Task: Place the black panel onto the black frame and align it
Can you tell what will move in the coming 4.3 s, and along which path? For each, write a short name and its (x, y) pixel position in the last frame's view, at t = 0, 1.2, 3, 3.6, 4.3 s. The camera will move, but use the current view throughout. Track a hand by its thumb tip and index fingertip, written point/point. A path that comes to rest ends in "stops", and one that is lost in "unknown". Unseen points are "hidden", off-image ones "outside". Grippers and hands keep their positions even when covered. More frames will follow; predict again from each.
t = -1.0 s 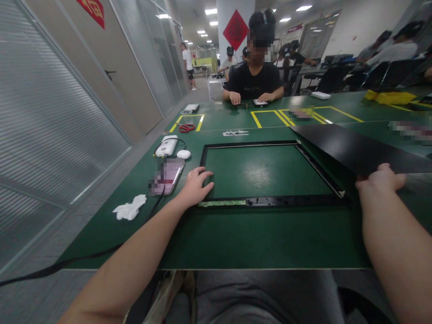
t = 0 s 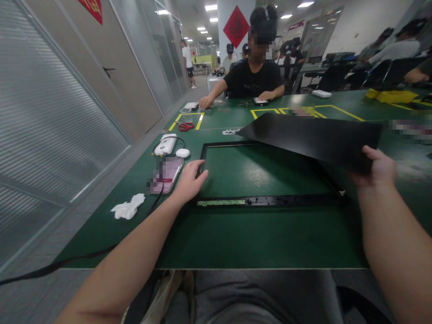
black flat panel: (314, 139) (253, 164) (259, 166) stops
left hand: (206, 172)/(205, 162) (197, 168)/(195, 158) (211, 174)/(208, 160) (206, 172)/(206, 162) (209, 174)/(209, 161)
right hand: (358, 150)/(364, 144) (323, 161)/(319, 153) (319, 159)/(320, 160) (319, 161)/(321, 162) (317, 163)/(317, 163)

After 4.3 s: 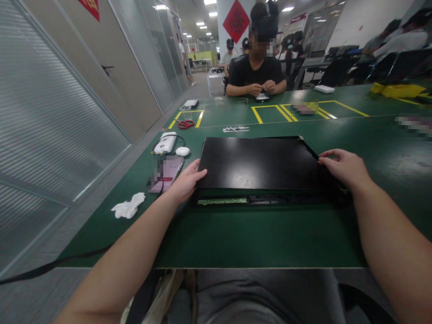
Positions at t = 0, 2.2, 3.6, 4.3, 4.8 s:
left hand: (210, 172)/(210, 159) (210, 175)/(209, 161) (209, 177)/(205, 166) (208, 178)/(205, 170) (209, 178)/(205, 173)

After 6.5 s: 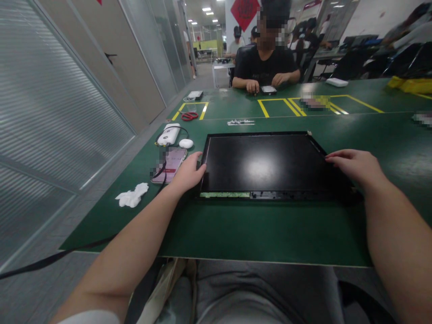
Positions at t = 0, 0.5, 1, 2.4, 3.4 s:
left hand: (205, 165)/(204, 154) (203, 168)/(204, 157) (204, 168)/(209, 164) (205, 163)/(203, 157) (211, 158)/(210, 160)

